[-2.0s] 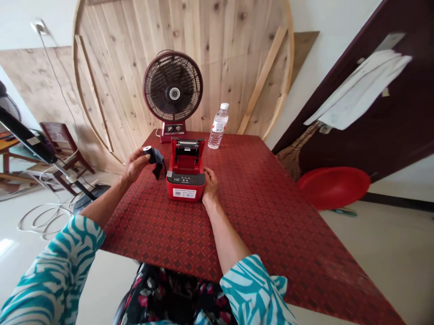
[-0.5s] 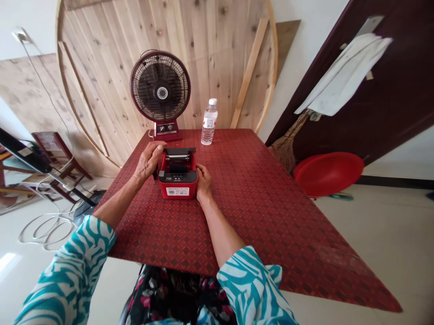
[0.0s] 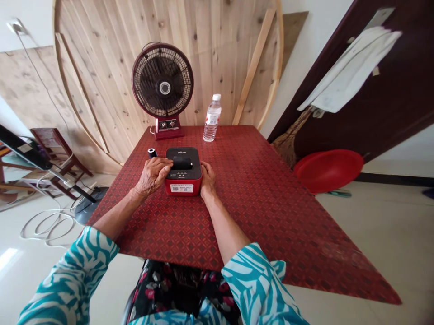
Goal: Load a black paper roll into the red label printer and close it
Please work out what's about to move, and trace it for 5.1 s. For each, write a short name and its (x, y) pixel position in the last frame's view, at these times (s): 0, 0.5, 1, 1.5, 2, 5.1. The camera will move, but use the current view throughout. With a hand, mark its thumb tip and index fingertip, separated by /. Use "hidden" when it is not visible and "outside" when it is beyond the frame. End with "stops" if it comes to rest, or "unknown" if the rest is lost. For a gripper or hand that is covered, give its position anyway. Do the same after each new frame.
left hand: (170, 167)/(176, 168) (153, 166)/(159, 158) (165, 170)/(165, 162) stops

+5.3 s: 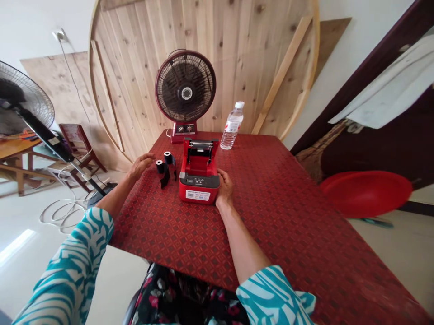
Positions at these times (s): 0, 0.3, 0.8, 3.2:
black paper roll: (168, 159) (168, 158) (165, 154) (198, 173)
left hand: (156, 161)/(157, 157) (168, 160)/(168, 159) (169, 146)/(172, 142) (194, 191)/(188, 171)
right hand: (217, 174)/(213, 170) (217, 174)/(213, 170) (216, 173)/(211, 169) (225, 149)/(210, 155)

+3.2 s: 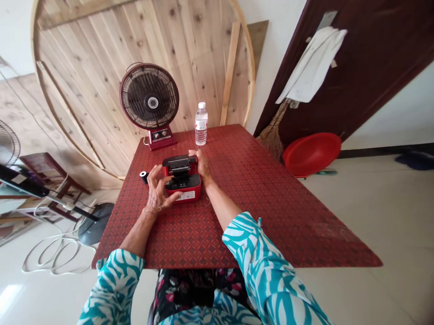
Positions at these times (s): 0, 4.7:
left hand: (181, 194)/(172, 177) (182, 177)/(185, 172)
right hand: (199, 150)/(188, 157) (199, 167)/(192, 165)

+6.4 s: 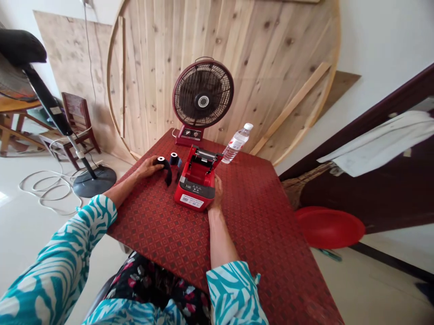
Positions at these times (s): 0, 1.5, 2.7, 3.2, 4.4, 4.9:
black paper roll: (162, 164) hidden (175, 157) stops

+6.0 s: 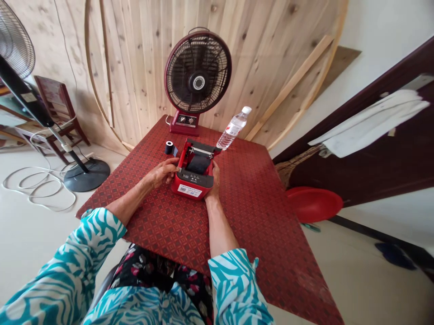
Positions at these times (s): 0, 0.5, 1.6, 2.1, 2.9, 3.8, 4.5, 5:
black paper roll: (197, 164) (197, 164) (196, 160) (202, 157) (165, 157) stops
black paper roll: (170, 148) (170, 148) (170, 148) (170, 148) (170, 148) (169, 137) (189, 160) (196, 166)
left hand: (178, 170)/(181, 160) (180, 160)/(181, 153) (188, 156)/(198, 160) (196, 159)/(199, 151) (162, 148)/(159, 145) (172, 136)/(172, 132) (186, 161)/(194, 162) (196, 160)/(192, 165)

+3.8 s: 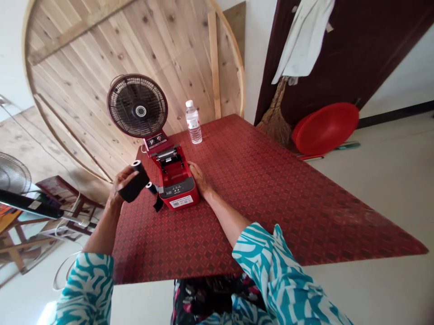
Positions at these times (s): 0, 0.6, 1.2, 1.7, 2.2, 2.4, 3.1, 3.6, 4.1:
black paper roll: (138, 173) (173, 177) stops
left hand: (139, 172)/(141, 167) (170, 180)/(178, 177) (168, 177)/(173, 181) (177, 202)/(174, 187) (175, 201)/(165, 182) (175, 201)/(157, 174) (173, 199)/(164, 180) (150, 186)/(151, 185) (158, 187)/(153, 182)
right hand: (189, 164)/(184, 162) (188, 164)/(183, 162) (189, 164)/(183, 162) (188, 154)/(183, 152) unknown

